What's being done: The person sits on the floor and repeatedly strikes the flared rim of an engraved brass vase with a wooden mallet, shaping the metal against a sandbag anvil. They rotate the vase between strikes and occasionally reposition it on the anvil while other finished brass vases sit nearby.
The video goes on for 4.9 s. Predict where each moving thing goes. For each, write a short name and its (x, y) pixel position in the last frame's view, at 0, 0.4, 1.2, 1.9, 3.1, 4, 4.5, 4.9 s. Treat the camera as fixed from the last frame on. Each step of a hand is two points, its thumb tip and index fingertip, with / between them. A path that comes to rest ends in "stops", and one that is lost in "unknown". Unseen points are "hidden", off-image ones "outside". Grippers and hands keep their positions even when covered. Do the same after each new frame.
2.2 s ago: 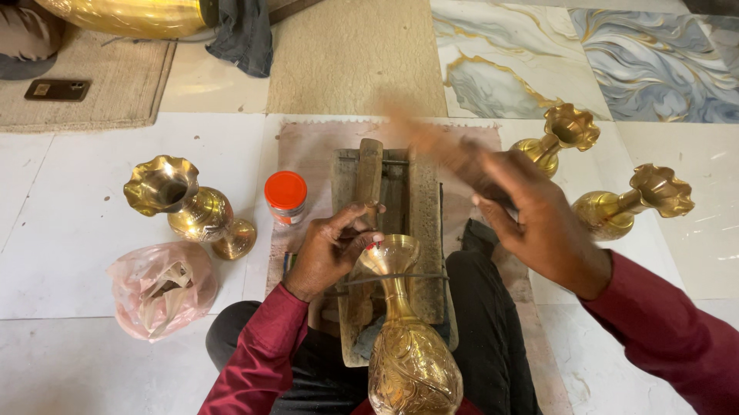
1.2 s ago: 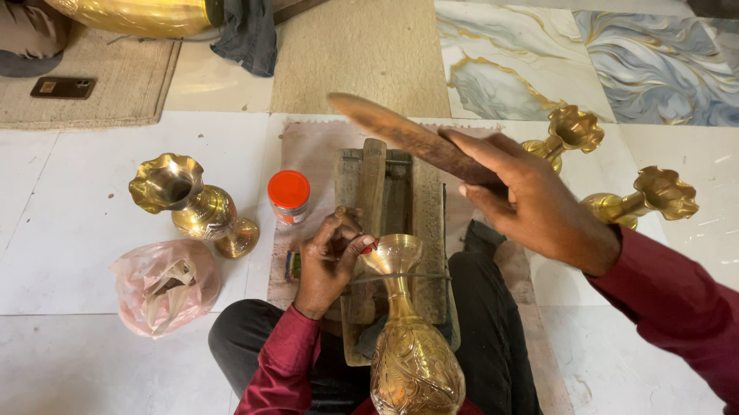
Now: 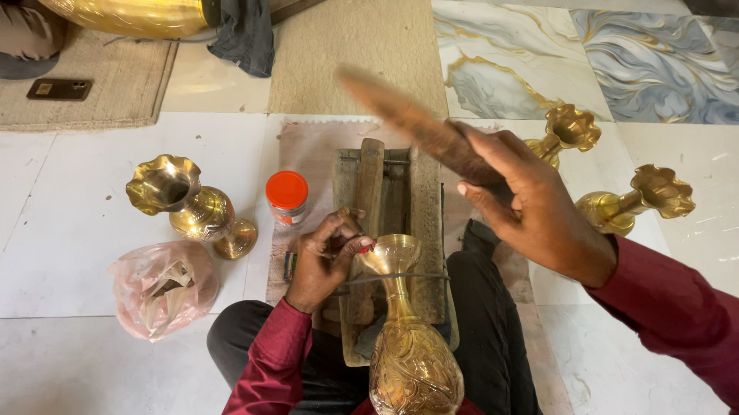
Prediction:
wooden mallet stick: (430, 135) (443, 215) (470, 228) (502, 230) (486, 240) (487, 242) (496, 242) (467, 266)
small metal chisel: (360, 228) (361, 230) (380, 245) (385, 247) (391, 244) (394, 244) (397, 240) (414, 241)
left hand: (368, 241)/(361, 234) (367, 245)/(362, 225) (372, 258)/(387, 237) (375, 257)/(388, 240) (387, 254)/(403, 234) (385, 260)/(403, 233) (383, 253)/(404, 227) (402, 254)/(425, 230)
right hand: (469, 195)/(447, 138) (485, 240)/(461, 202) (515, 255)/(506, 211) (512, 255)/(515, 215) (527, 260)/(516, 226) (526, 264)/(526, 228) (520, 277)/(520, 232) (489, 302)/(485, 256)

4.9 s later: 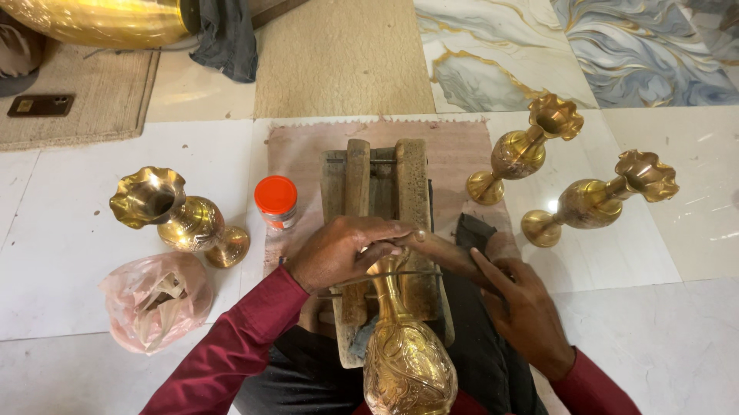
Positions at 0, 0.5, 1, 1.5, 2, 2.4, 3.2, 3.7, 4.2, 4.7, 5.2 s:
wooden mallet stick: (460, 261) (523, 247) (538, 255) (540, 269) (460, 278) (491, 268) (541, 281) (553, 283) (554, 293) (452, 286) (461, 250)
small metal chisel: (405, 239) (417, 241) (418, 241) (419, 244) (413, 237) (428, 242) (432, 243) (435, 245) (434, 246) (397, 215) (398, 239)
left hand: (394, 252)/(415, 227) (392, 254)/(424, 228) (387, 253)/(421, 233) (387, 257)/(425, 235) (406, 252)/(427, 221) (408, 257)/(436, 235) (413, 256)/(446, 233) (408, 256)/(445, 235) (407, 255)/(449, 236) (395, 238)/(406, 197) (391, 250)/(399, 223)
right hand: (484, 295)/(477, 250) (512, 276)/(524, 240) (520, 280)/(538, 242) (522, 285)/(548, 251) (474, 316)/(477, 272) (496, 306)/(508, 264) (517, 304)/(544, 269) (517, 306)/(539, 281) (515, 312)/(538, 292) (468, 330)/(470, 285) (489, 292)/(478, 250)

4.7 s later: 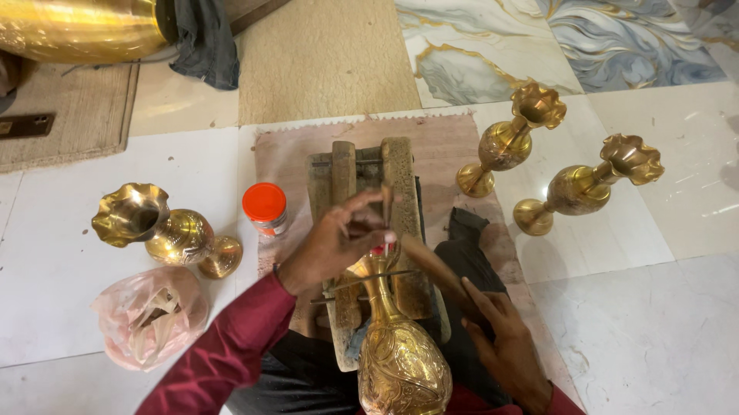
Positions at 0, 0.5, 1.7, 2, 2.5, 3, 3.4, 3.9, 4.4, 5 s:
wooden mallet stick: (448, 281) (454, 245) (472, 232) (484, 235) (490, 235) (505, 238) (504, 251) (442, 279) (449, 288) (502, 268)
small metal chisel: (387, 214) (390, 238) (388, 244) (394, 239) (397, 240) (400, 242) (402, 244) (385, 221) (430, 237) (435, 241)
left hand: (387, 238)/(395, 196) (383, 250)/(389, 223) (382, 254)/(393, 234) (384, 254)/(393, 228) (383, 253)/(396, 224) (384, 255)/(398, 229) (386, 257)/(402, 229) (380, 235)/(398, 203) (410, 250)/(437, 231) (411, 254)/(442, 236)
right hand: (466, 324)/(465, 279) (484, 285)/(471, 244) (517, 251)/(505, 217) (518, 255)/(514, 220) (516, 260)/(516, 222) (512, 268)/(518, 229) (513, 269)/(527, 235) (450, 315)/(452, 269) (456, 322)/(460, 277) (485, 304)/(506, 267)

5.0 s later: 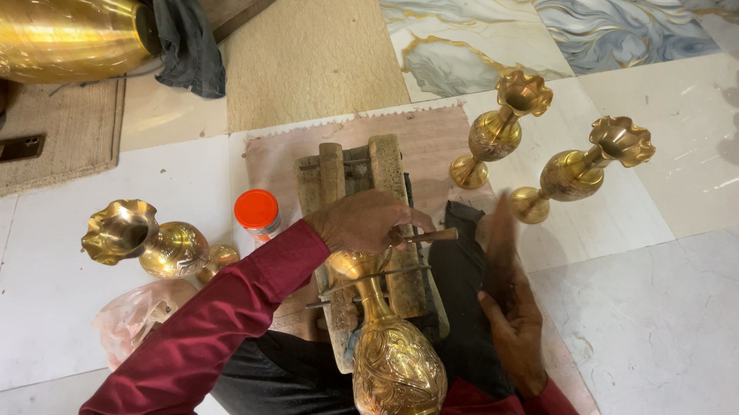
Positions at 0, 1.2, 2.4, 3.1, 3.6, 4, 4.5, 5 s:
wooden mallet stick: (499, 258) (442, 273) (448, 262) (469, 229) (461, 235) (454, 220) (446, 240) (441, 227)
small metal chisel: (430, 236) (418, 232) (402, 231) (391, 227) (386, 231) (373, 230) (359, 235) (350, 241)
left hand: (406, 251)/(436, 231) (383, 247)/(421, 223) (391, 248)/(408, 220) (376, 243)/(398, 215) (366, 245)/(391, 220) (367, 243)/(388, 222) (357, 253)/(376, 222) (358, 254)/(373, 233)
right hand: (484, 296)/(503, 257) (468, 309)/(460, 266) (481, 294)/(467, 251) (502, 264)/(491, 233) (494, 265)/(475, 226) (495, 242)/(494, 205) (488, 258)/(458, 221) (490, 240)/(466, 215)

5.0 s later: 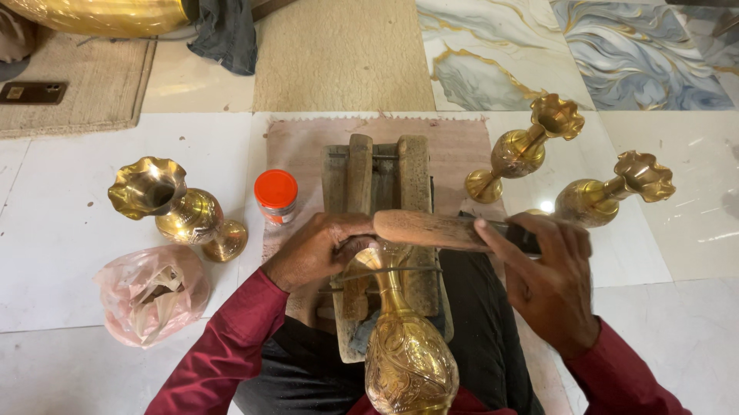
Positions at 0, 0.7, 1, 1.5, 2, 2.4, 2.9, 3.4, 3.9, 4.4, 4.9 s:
wooden mallet stick: (460, 233) (455, 250) (450, 272) (473, 261) (532, 240) (536, 238) (531, 255) (504, 250) (501, 252) (475, 239) (485, 219)
small metal chisel: (365, 234) (351, 203) (402, 219) (423, 222) (429, 224) (430, 226) (430, 228) (431, 228) (431, 225) (404, 220) (403, 222)
left hand: (371, 249)/(389, 230) (358, 216)/(359, 189) (401, 237)/(417, 206) (412, 243)/(436, 211) (416, 242)/(435, 212) (415, 244)/(437, 215) (412, 244)/(435, 216) (409, 242)/(438, 216) (404, 238)/(439, 214) (392, 239)/(404, 207) (395, 242)/(409, 208)
right hand: (505, 254)/(488, 224) (485, 289)/(480, 245) (465, 310)/(470, 268) (494, 299)/(491, 256) (521, 279)/(541, 236) (516, 282)/(531, 248) (520, 284)/(544, 245) (516, 287)/(530, 252) (511, 293)/(521, 252) (503, 274)/(493, 230) (519, 251)/(514, 212)

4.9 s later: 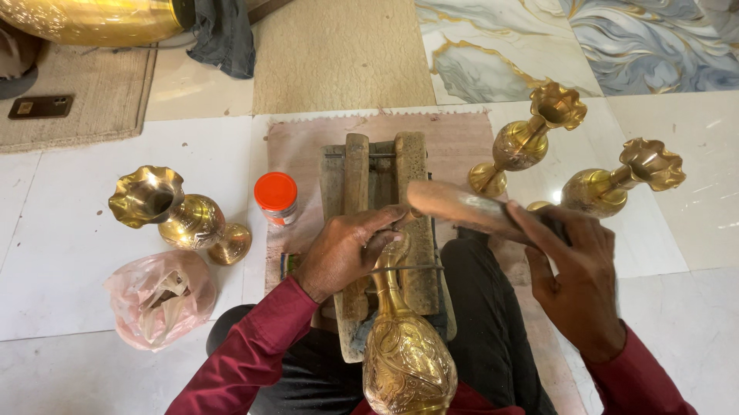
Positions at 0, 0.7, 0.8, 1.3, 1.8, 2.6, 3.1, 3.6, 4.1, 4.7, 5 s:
wooden mallet stick: (485, 214) (517, 220) (494, 223) (495, 226) (489, 225) (483, 204) (485, 210) (486, 216) (517, 211) (482, 215) (454, 230)
small metal chisel: (403, 220) (408, 221) (407, 222) (411, 221) (414, 219) (394, 222) (396, 222) (397, 223) (402, 222) (401, 222) (373, 227)
left hand: (396, 241)/(408, 206) (396, 241)/(414, 211) (395, 240)/(413, 210) (397, 241)/(417, 206) (396, 240)/(417, 211) (388, 240)/(392, 209) (388, 242)/(399, 215) (383, 243)/(405, 214) (386, 242)/(410, 213) (384, 242)/(405, 213) (372, 244)/(375, 218)
right hand: (522, 246)/(515, 206) (528, 254)/(536, 210) (525, 256)/(534, 213) (520, 260)/(526, 220) (520, 269)/(516, 225) (521, 236)/(513, 192) (522, 236)/(524, 194) (527, 237)/(521, 201) (525, 247)/(525, 204) (519, 254)/(509, 214) (500, 261)/(479, 223)

